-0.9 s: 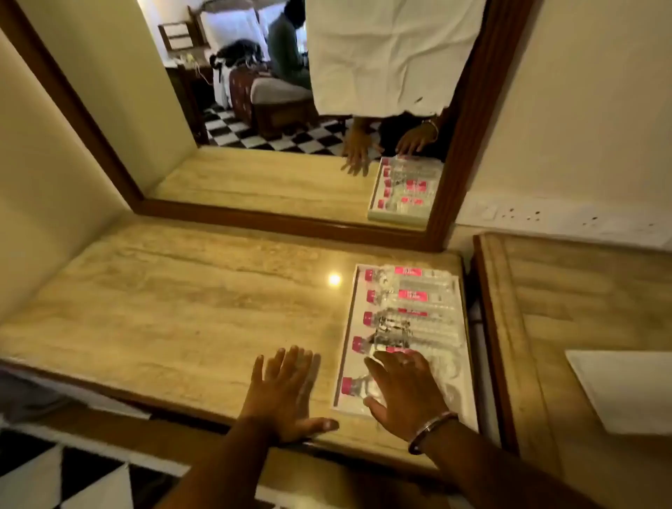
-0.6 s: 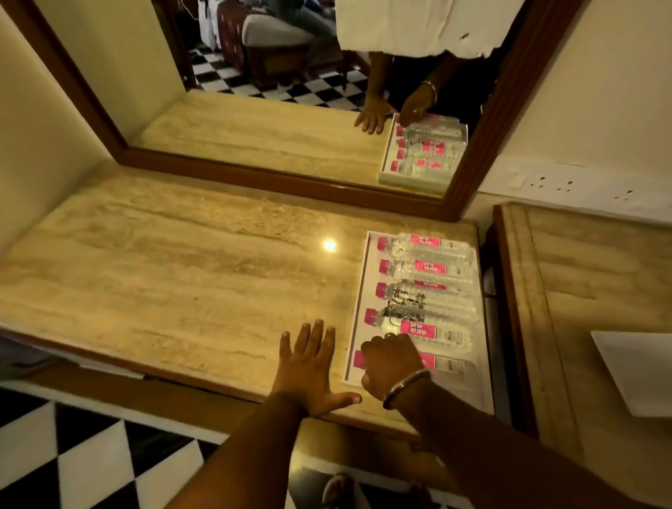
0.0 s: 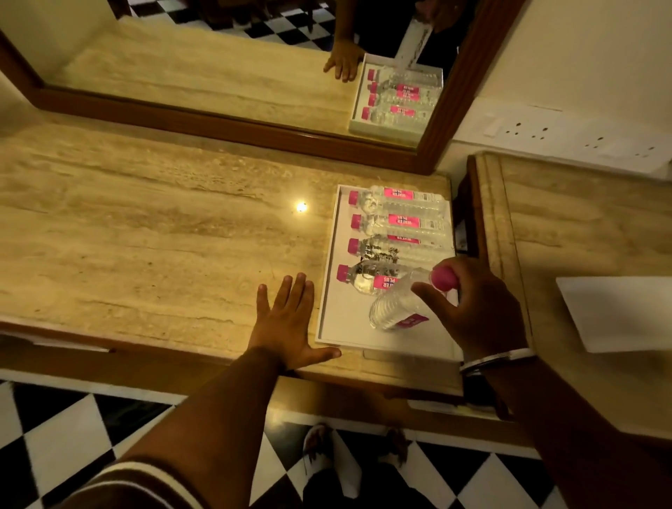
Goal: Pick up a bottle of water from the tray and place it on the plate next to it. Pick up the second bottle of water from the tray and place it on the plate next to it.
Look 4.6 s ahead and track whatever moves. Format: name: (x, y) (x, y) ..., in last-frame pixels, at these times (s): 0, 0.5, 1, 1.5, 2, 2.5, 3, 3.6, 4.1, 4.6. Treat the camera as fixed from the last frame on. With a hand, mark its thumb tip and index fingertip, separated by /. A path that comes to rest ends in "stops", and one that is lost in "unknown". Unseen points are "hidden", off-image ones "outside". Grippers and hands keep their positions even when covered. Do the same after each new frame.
clear water bottle with pink cap: (407, 301) (452, 319) outside outside outside (639, 300) stops
clear water bottle with pink cap: (384, 280) (384, 280) (384, 280) (384, 280) (384, 280) (384, 280) (384, 280) (384, 280) (397, 285) (411, 278)
left hand: (339, 349)/(306, 281) (346, 350)/(307, 276) (543, 360)/(480, 262) (632, 386)/(540, 301) (624, 384)/(538, 298) (616, 382)/(534, 299) (448, 378)/(401, 296) (332, 355)/(296, 279) (338, 354)/(305, 279) (336, 354)/(307, 280)
right hand: (416, 288)/(438, 276) (472, 302)/(488, 290) outside outside outside outside (559, 371)/(552, 301) (355, 309)/(365, 254) (360, 292)/(351, 271) (407, 248)/(434, 236)

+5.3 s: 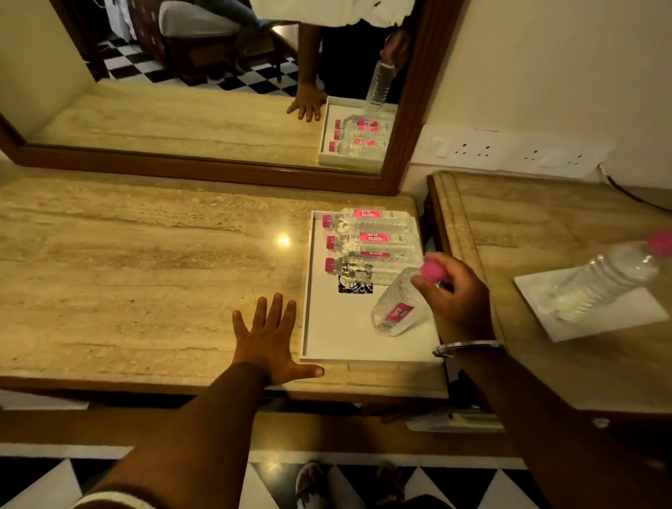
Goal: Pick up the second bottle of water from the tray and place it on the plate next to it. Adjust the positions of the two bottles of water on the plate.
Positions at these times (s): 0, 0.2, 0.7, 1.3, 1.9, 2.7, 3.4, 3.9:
clear water bottle with pink cap: (601, 280) (601, 280) (601, 280) (601, 280) (601, 280) (587, 275) (589, 273) (594, 275)
clear water bottle with pink cap: (404, 300) (446, 315) outside outside outside (622, 284) (619, 282) (629, 283)
left hand: (325, 366)/(288, 297) (348, 368)/(304, 284) (573, 386)/(503, 296) (598, 373)/(506, 296) (615, 370)/(525, 289) (608, 305)/(546, 273) (601, 304)/(553, 277) (605, 307)/(558, 277)
right hand: (411, 276)/(426, 253) (462, 280)/(482, 244) outside outside outside (628, 317)/(617, 282) (620, 316)/(618, 284) (632, 318)/(636, 274)

